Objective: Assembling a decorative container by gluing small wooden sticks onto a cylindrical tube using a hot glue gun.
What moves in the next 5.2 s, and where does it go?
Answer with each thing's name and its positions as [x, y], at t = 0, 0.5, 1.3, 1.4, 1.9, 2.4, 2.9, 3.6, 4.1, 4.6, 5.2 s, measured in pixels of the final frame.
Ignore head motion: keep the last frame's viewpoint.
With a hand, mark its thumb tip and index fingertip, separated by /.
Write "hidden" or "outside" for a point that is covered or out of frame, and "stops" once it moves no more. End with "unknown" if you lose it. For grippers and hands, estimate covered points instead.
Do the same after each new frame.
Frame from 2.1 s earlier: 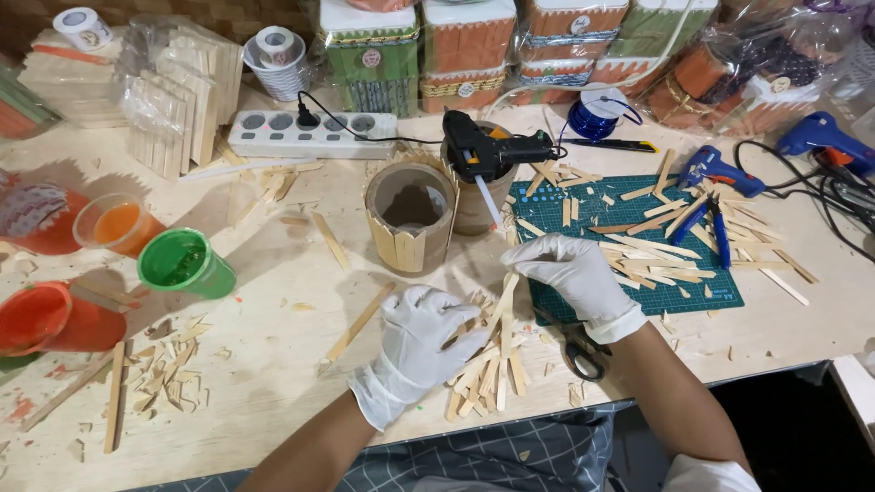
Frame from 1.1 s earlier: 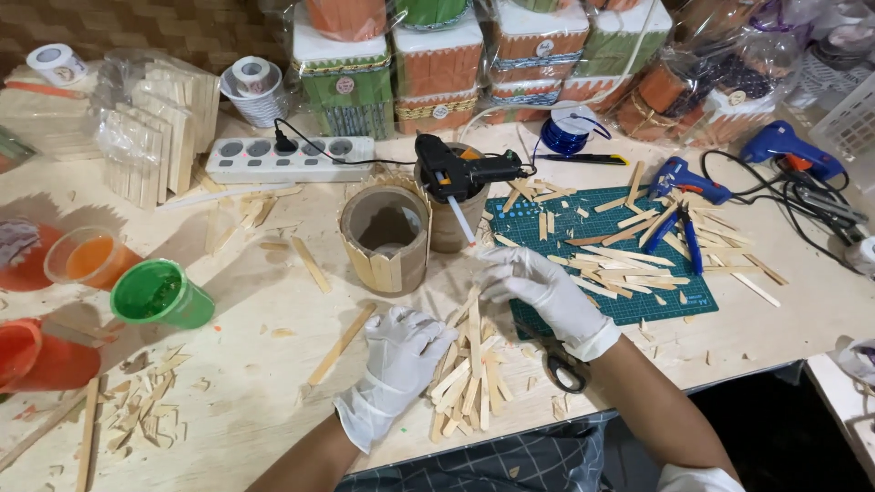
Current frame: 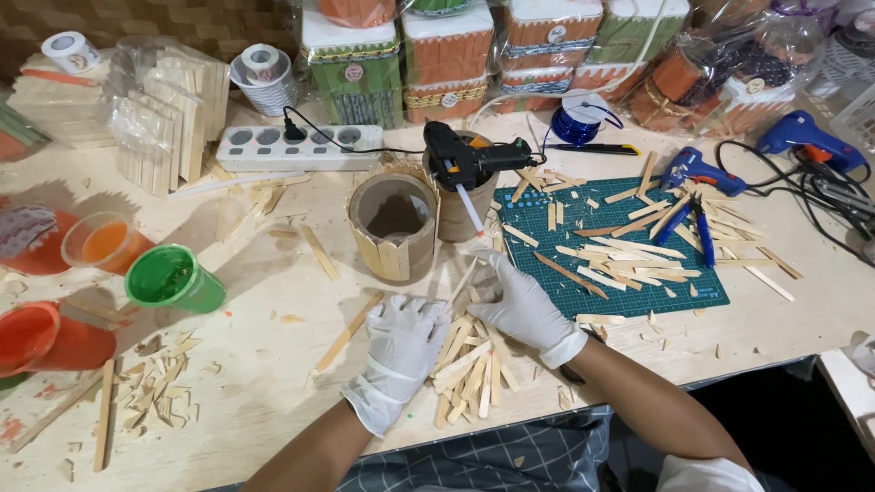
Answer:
wooden craft stick: [462, 283] [456, 294] [475, 300] [473, 301] [487, 307] [486, 296] [487, 290] [453, 286] [454, 270] [454, 272] [456, 278]
black hot glue gun: [469, 157] [469, 157] [469, 157] [469, 157] [469, 157] [469, 157] [459, 156] [517, 271] [501, 282] [506, 280] [519, 261]
left hand: [444, 322]/[440, 311] [448, 319]/[444, 298] [484, 355]/[490, 341] [483, 356]/[488, 344] [460, 337]/[465, 339] [451, 329]/[453, 333] [454, 331]/[453, 327] [443, 322]/[438, 312] stops
right hand: [467, 313]/[468, 254] [531, 259]/[524, 215] [474, 291]/[488, 243] [469, 296]/[483, 249] [515, 276]/[529, 245] [525, 260]/[527, 214] [508, 178]/[460, 117] [529, 282]/[504, 260] [512, 294]/[497, 291] [515, 292]/[500, 272] [532, 274]/[531, 275]

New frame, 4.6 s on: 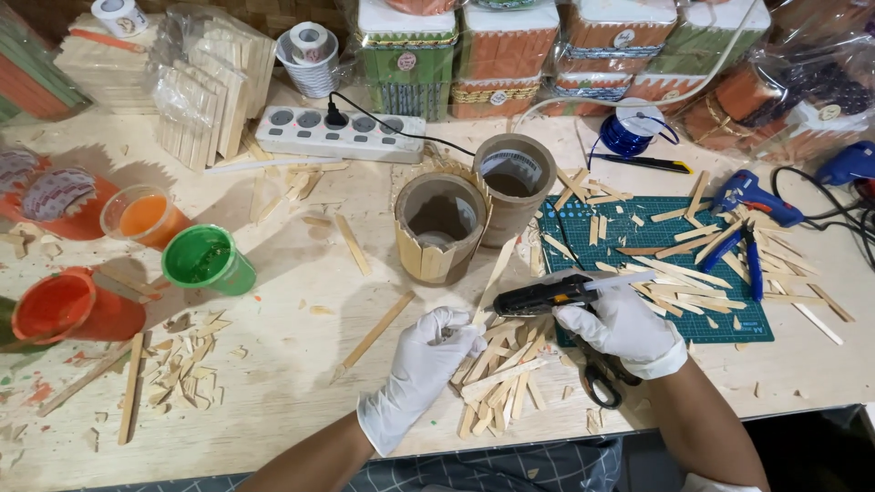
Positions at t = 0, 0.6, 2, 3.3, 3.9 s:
wooden craft stick: [494, 280] [496, 286] [505, 298] [459, 270] [456, 271]
black hot glue gun: [550, 295] [566, 277] [531, 171] stops
left hand: [475, 331]/[471, 321] [477, 333]/[472, 322] [476, 338]/[481, 342] [446, 286]/[391, 234] [455, 283]/[393, 231]
right hand: [561, 311]/[543, 286] [582, 294]/[575, 293] [573, 214]/[562, 164] [478, 262]/[467, 266] [474, 249]/[456, 253]

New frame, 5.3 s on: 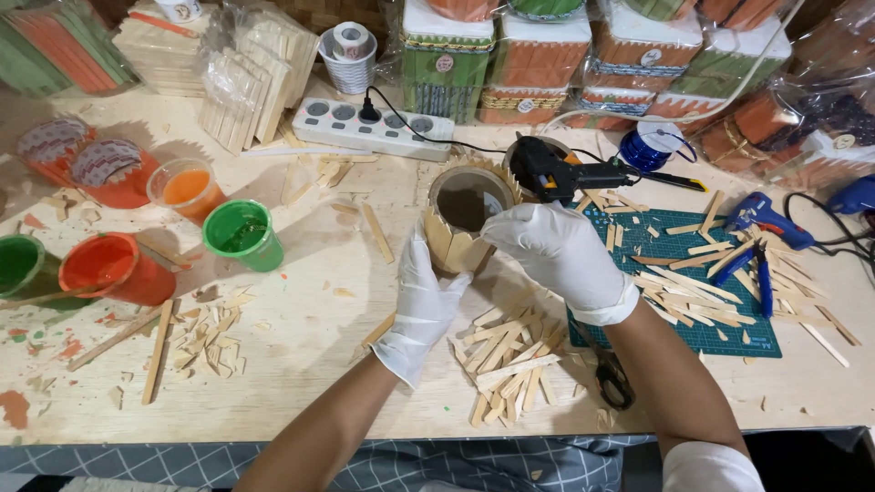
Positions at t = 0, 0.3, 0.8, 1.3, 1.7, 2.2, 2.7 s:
right hand: [500, 235]/[487, 236] [503, 235]/[486, 241] [492, 248]/[497, 227] [492, 250]/[473, 174] [489, 251]/[468, 183] [487, 260]/[458, 193] [501, 267]/[490, 196]

